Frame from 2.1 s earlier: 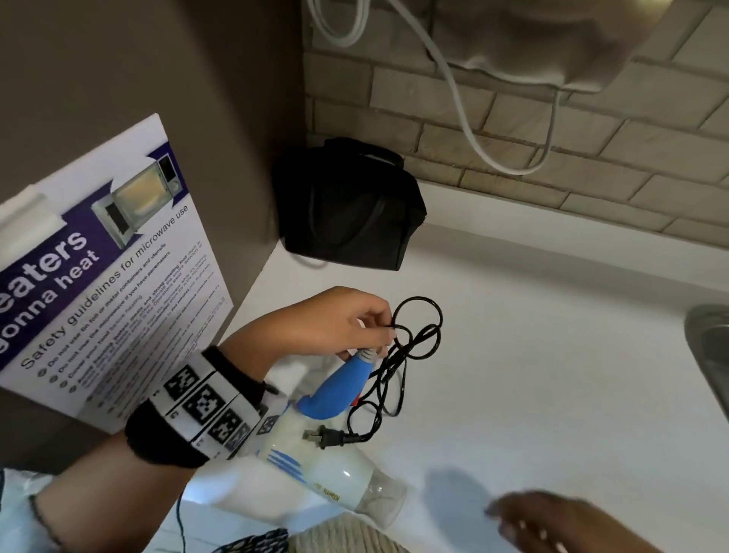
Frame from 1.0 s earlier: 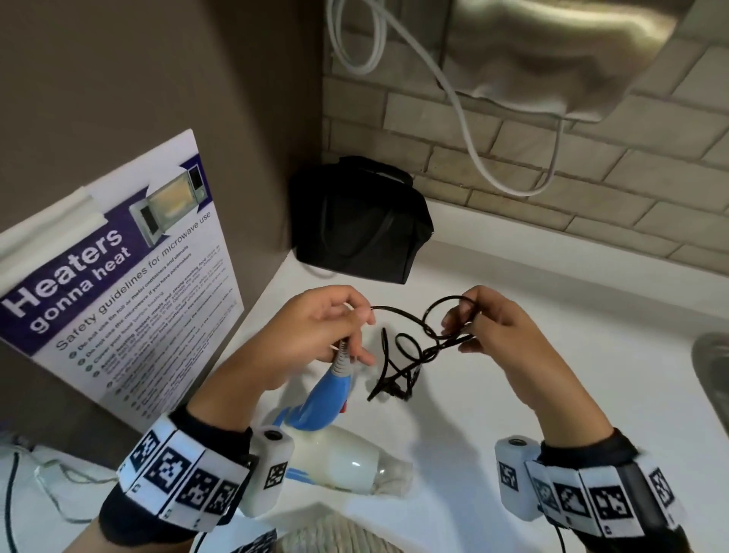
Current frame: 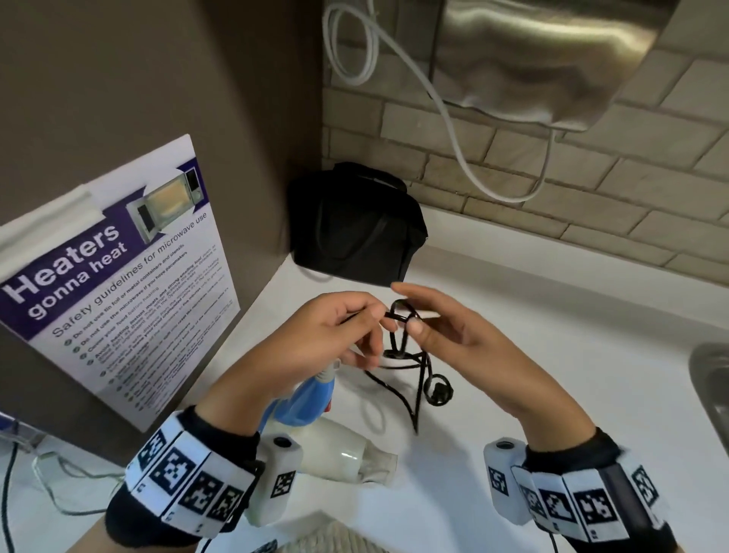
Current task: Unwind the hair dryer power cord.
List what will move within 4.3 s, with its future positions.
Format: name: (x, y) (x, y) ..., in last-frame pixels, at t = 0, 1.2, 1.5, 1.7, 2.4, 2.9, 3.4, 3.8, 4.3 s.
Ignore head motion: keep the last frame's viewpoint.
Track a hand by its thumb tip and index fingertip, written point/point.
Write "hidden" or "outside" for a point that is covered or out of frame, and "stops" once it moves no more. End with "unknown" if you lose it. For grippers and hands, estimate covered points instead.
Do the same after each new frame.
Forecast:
white and blue hair dryer: (317, 439) (294, 409) (297, 441) (304, 451) (302, 451) (297, 451) (303, 466) (305, 459) (305, 459)
black hair dryer power cord: (408, 356) (443, 338) (427, 338) (391, 335) (395, 324) (400, 333) (405, 299) (401, 269) (381, 270)
left hand: (380, 307)/(395, 330) (284, 273)/(294, 271) (279, 286)/(284, 281) (288, 288)/(307, 280) (277, 309)/(266, 291) (241, 299)/(230, 309) (257, 341)/(262, 321) (277, 323)/(274, 327) (327, 278)/(348, 283)
right hand: (410, 326)/(395, 286) (503, 357)/(482, 360) (476, 347)/(466, 351) (445, 352)/(436, 302) (414, 337)/(414, 353) (451, 354)/(453, 361) (476, 343)/(472, 350) (452, 303)/(443, 325) (415, 296)/(408, 321)

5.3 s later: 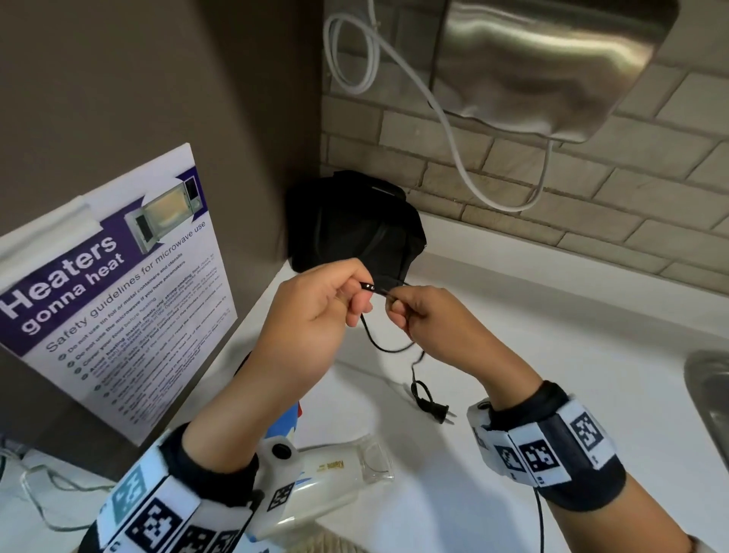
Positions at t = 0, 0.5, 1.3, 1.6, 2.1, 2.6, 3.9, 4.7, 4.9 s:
black hair dryer power cord: (378, 291) (369, 280) (316, 240) (331, 262) (345, 319) (254, 314) (358, 245) (321, 231) (307, 264)
left hand: (329, 303)/(368, 315) (303, 286)/(334, 290) (244, 207)/(265, 217) (252, 245)/(276, 258) (300, 269)/(315, 271) (372, 276)/(369, 301) (331, 209)/(348, 248) (291, 199)/(312, 232) (280, 241)/(299, 263)
right hand: (414, 315)/(404, 328) (416, 330)/(408, 334) (425, 355)/(417, 362) (450, 338)/(433, 344) (460, 286)/(441, 298) (388, 277)/(374, 308) (396, 308)/(387, 316) (419, 335)/(406, 342) (432, 351)/(419, 356)

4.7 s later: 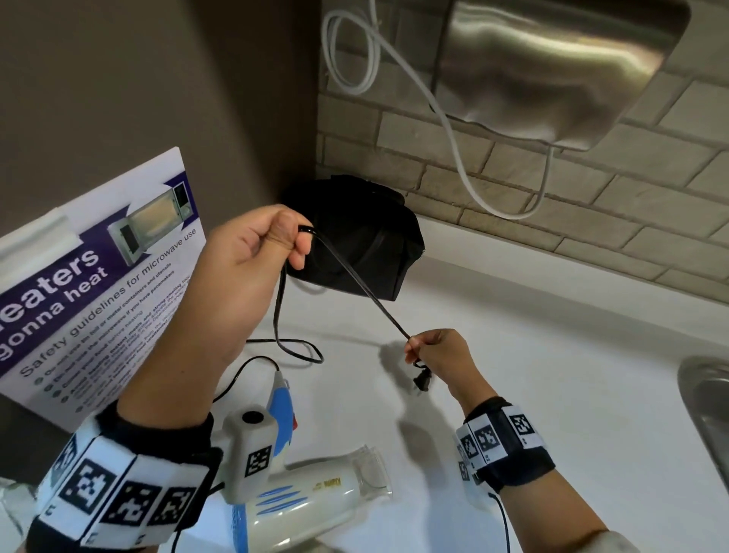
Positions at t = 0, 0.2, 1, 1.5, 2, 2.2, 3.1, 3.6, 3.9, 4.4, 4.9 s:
black hair dryer power cord: (319, 239) (304, 272) (290, 315) (330, 340) (331, 333) (331, 333) (278, 313) (276, 310) stops
left hand: (290, 211)/(312, 247) (276, 252)/(296, 275) (366, 343)/(368, 319) (332, 305)/(348, 312) (319, 304)/(333, 313) (318, 304)/(332, 315) (372, 316)/(386, 313) (371, 313)/(366, 327) (344, 309)/(365, 313) (354, 304)/(369, 321) (390, 334)/(408, 352)
right hand: (417, 344)/(404, 351) (431, 359)/(418, 365) (408, 355)/(402, 371) (395, 371)/(384, 366) (422, 366)/(408, 353) (425, 362)/(420, 359) (453, 346)/(442, 331) (465, 331)/(456, 337) (444, 338)/(437, 341) (426, 358)/(423, 359) (395, 370)/(410, 368)

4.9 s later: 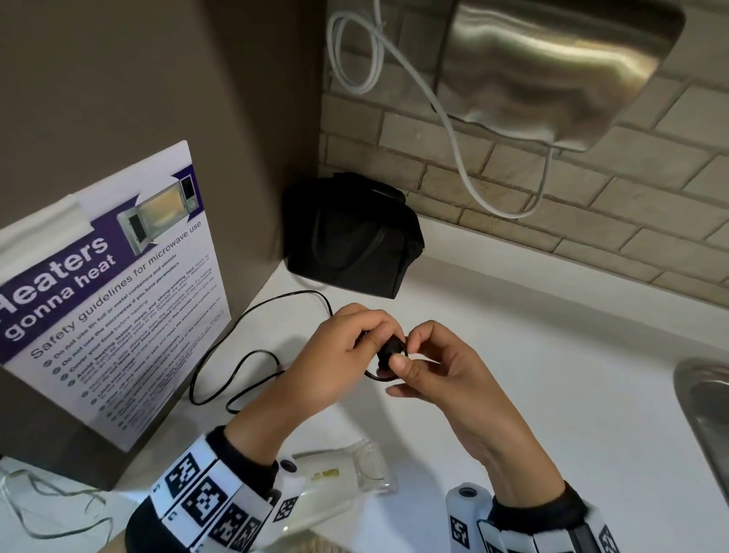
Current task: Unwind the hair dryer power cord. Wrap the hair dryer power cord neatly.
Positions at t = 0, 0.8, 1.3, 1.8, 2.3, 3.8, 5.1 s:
black hair dryer power cord: (279, 296) (274, 296) (264, 301) (267, 301) (352, 291) (333, 304) (322, 396)
left hand: (388, 326)/(406, 344) (349, 307)/(371, 307) (350, 287)/(370, 293) (368, 295)/(389, 312) (330, 279)/(356, 296) (397, 351)/(380, 357) (268, 358)/(261, 382)
right hand: (393, 360)/(408, 359) (443, 325)/(442, 316) (421, 374)/(406, 335) (389, 299)/(374, 316) (433, 360)/(409, 369) (481, 398)/(488, 402) (372, 437)/(363, 434)

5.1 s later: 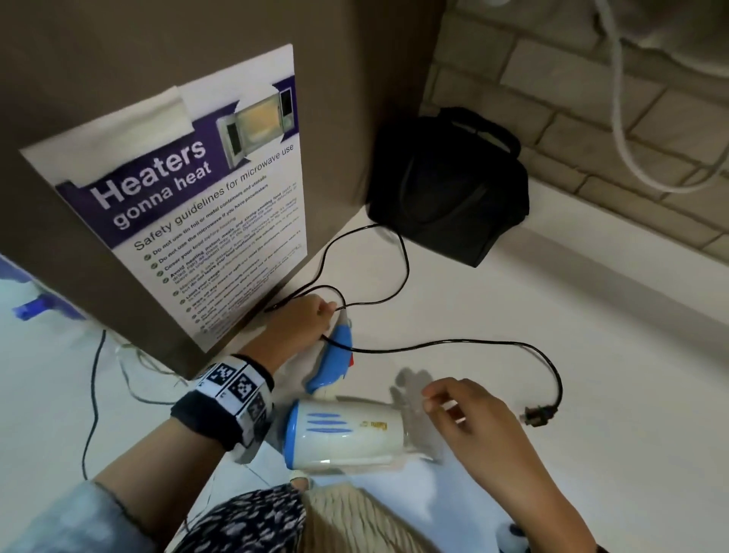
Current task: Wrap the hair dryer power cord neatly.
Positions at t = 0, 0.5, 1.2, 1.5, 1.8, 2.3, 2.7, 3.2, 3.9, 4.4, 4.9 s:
white and blue hair dryer: (344, 424) (344, 424) (344, 424) (344, 424) (342, 426) (352, 398) (350, 373) (348, 358) (354, 344) (363, 310) (374, 299)
black hair dryer power cord: (382, 349) (383, 293) (388, 320) (390, 319) (385, 336) (433, 235) (431, 312) (451, 348) (411, 315) (437, 289) (425, 311)
left hand: (335, 300)/(325, 321) (359, 288)/(369, 298) (359, 291)/(341, 290) (353, 291)/(341, 293) (377, 259)/(380, 269) (457, 259)/(460, 283) (451, 235)/(478, 283) (432, 225)/(487, 220) (449, 202)/(501, 178) (412, 149)/(465, 158) (424, 144)/(468, 170)
right hand: (428, 404)/(419, 398) (352, 342)/(351, 303) (376, 365)/(354, 332) (370, 355)/(359, 327) (397, 308)/(391, 274) (494, 214)/(433, 196) (481, 225)/(457, 275) (483, 269)/(469, 284) (437, 250)/(430, 268) (440, 308)/(413, 301) (442, 363)/(399, 342)

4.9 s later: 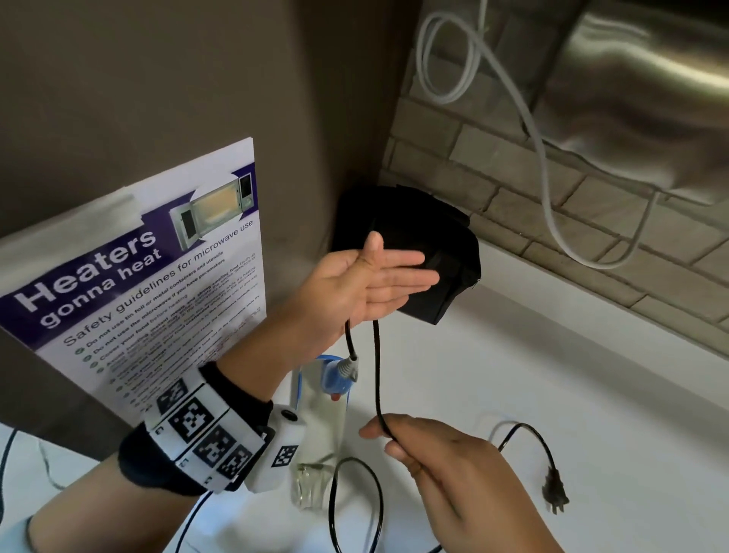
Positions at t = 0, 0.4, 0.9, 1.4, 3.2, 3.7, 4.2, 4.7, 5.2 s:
white and blue hair dryer: (321, 417) (331, 412) (325, 413) (341, 387) (336, 412) (333, 406) (331, 420) (331, 428) (333, 419)
black hair dryer power cord: (379, 405) (396, 340) (426, 388) (368, 282) (378, 297) (360, 286) (386, 325) (409, 353) (366, 297)
left hand: (377, 237)/(419, 255) (405, 261)/(428, 302) (417, 290)/(436, 332) (396, 290)/(423, 237) (402, 298)/(441, 275) (370, 255)/(386, 226) (392, 305)/(435, 311) (425, 375)/(457, 393) (390, 309)/(428, 281)
right hand: (395, 464)/(353, 443) (416, 320)/(394, 314) (406, 253)/(406, 273) (368, 348)/(362, 339) (376, 332)/(370, 331) (374, 405)/(378, 402) (440, 251)/(432, 262) (424, 268)/(419, 284) (385, 368)/(365, 340)

